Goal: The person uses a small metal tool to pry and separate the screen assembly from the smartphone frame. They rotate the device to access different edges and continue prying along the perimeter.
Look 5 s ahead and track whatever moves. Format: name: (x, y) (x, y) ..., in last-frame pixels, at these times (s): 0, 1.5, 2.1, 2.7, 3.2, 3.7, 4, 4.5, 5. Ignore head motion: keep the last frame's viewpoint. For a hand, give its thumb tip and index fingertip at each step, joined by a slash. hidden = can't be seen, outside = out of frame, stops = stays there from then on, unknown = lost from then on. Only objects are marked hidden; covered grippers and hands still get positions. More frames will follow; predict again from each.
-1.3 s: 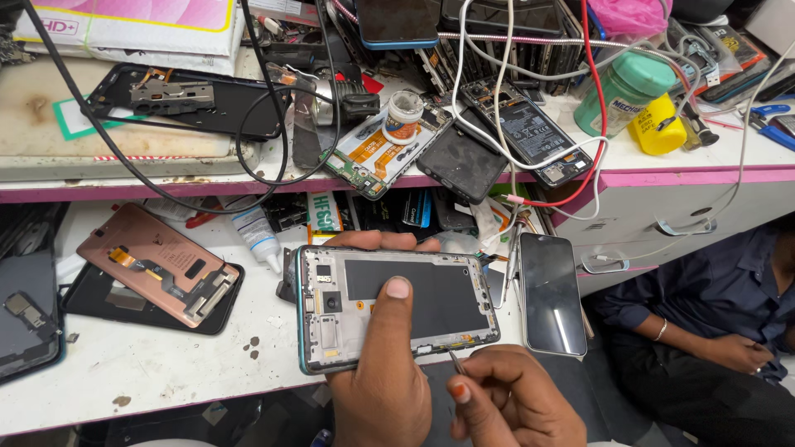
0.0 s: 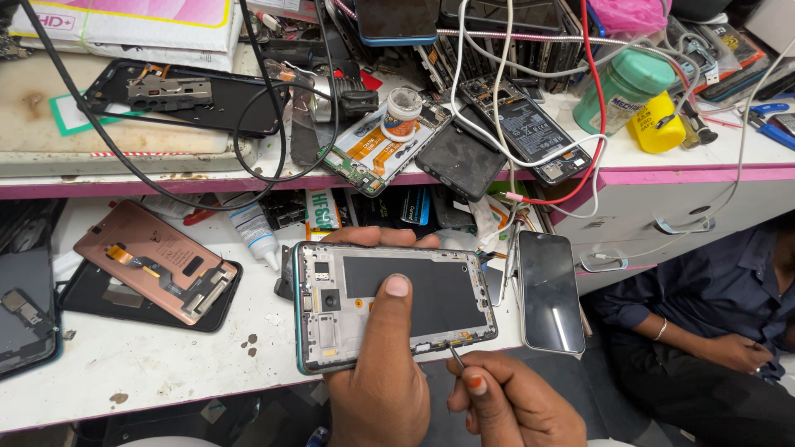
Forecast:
right hand: (466, 363)/(462, 357) (469, 369)/(465, 364) (469, 369)/(468, 361) (463, 371)/(471, 360) (464, 372)/(477, 363) (460, 380)/(474, 365) (469, 372)/(473, 362) (458, 382)/(471, 360) (472, 373)/(468, 361)

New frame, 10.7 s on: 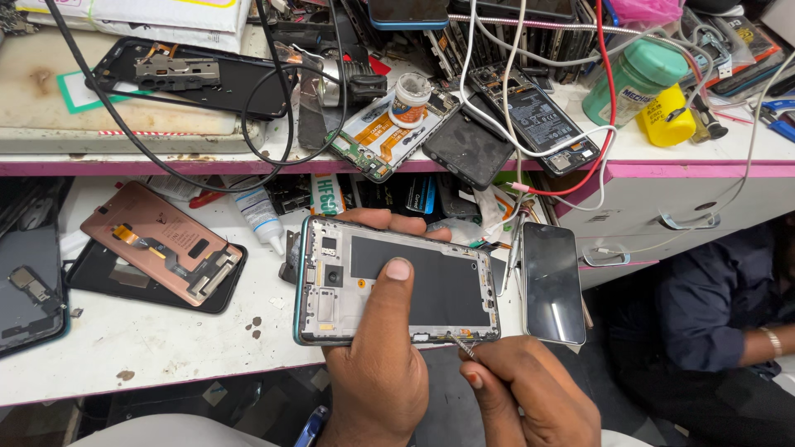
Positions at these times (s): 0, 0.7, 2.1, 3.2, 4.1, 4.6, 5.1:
thin metal pry tool: (471, 355) (467, 361) (456, 368) (471, 365) (469, 356) stops
right hand: (465, 363)/(474, 359) (463, 374)/(477, 367) (451, 379)/(451, 378) (457, 373)/(484, 365) (463, 366)/(486, 361) (466, 360)/(476, 354) (459, 368)/(480, 357)

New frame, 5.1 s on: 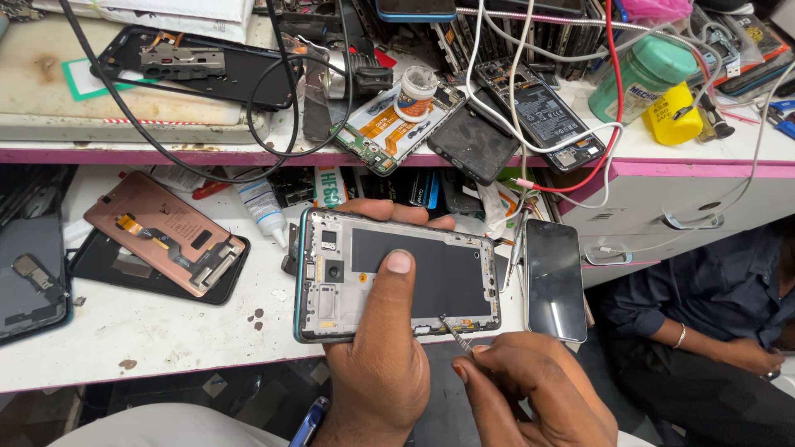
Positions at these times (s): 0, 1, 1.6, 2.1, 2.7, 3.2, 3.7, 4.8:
teal-edged smartphone frame: (399, 277) (403, 276) (407, 275) (410, 275) (457, 259) (485, 272) (482, 267) (476, 261)
thin metal pry tool: (470, 350) (468, 357) (472, 356) (470, 346) (507, 323) (529, 347) (513, 323) (522, 318)
left hand: (396, 254)/(392, 212) (400, 253)/(395, 211) (410, 254)/(390, 211) (415, 257)/(393, 212) (421, 265)/(423, 202) (431, 269)/(433, 219) (424, 263)/(426, 212) (423, 262)/(431, 209)
right hand: (462, 363)/(483, 353) (458, 368)/(479, 350) (453, 366)/(471, 341) (472, 348)/(472, 340) (512, 333)/(510, 314) (508, 335)/(533, 317) (512, 334)/(504, 324) (516, 325)/(511, 320)

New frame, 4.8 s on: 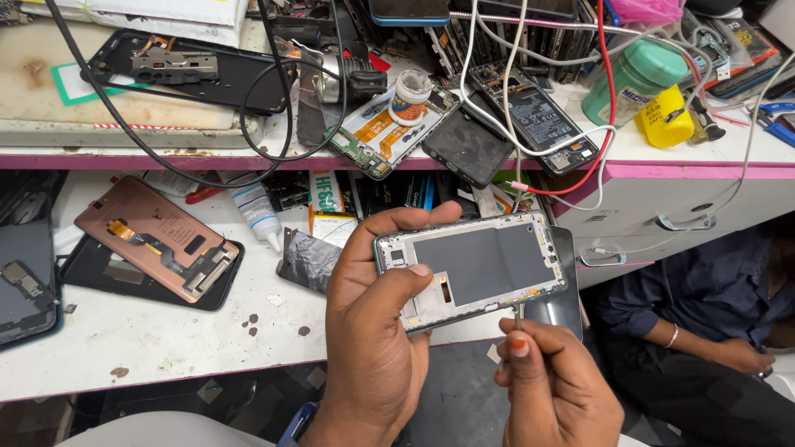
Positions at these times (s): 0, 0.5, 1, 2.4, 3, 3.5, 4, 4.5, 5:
teal-edged smartphone frame: (472, 269) (470, 269) (469, 262) (458, 263) stops
thin metal pry tool: (518, 324) (511, 325) (502, 328) (518, 389) hidden hidden (500, 408) hidden hidden
left hand: (420, 270)/(427, 217) (418, 270)/(423, 220) (417, 269)/(434, 211) (402, 256)/(420, 207) stops
right hand: (513, 331)/(508, 326) (507, 333)/(520, 321) (494, 337)/(505, 322) (528, 338)/(527, 328) (546, 355)/(524, 340) (567, 354)/(540, 336) (533, 348)/(521, 345) (525, 361)/(505, 350) (562, 362)/(531, 350)

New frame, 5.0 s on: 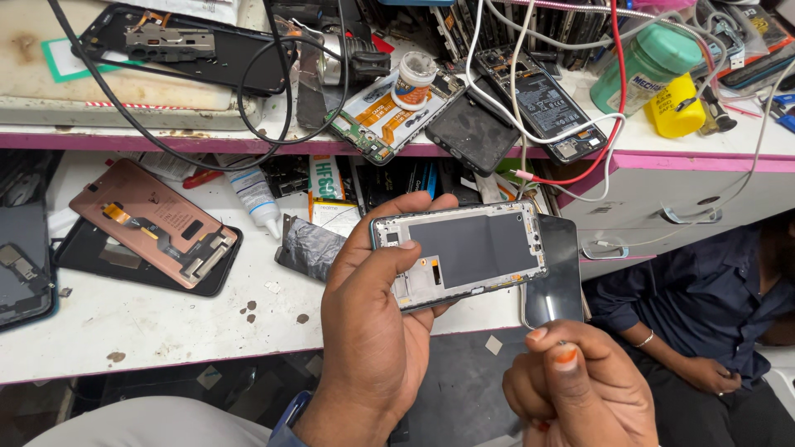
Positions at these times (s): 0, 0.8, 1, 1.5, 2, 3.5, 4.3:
teal-edged smartphone frame: (460, 253) (457, 250) (457, 251) (459, 253) (460, 254) (461, 256) (479, 262)
left hand: (402, 245)/(422, 198) (399, 243)/(418, 198) (401, 242)/(417, 196) (402, 243)/(421, 198) (403, 245)/(423, 198) (403, 247)/(423, 200) (452, 254)/(435, 180)
right hand: (566, 354)/(535, 342) (528, 346)/(519, 341) (517, 357)/(513, 345) (508, 360)/(502, 355) (525, 364)/(506, 355) (523, 369)/(504, 378) (523, 350)/(489, 318)

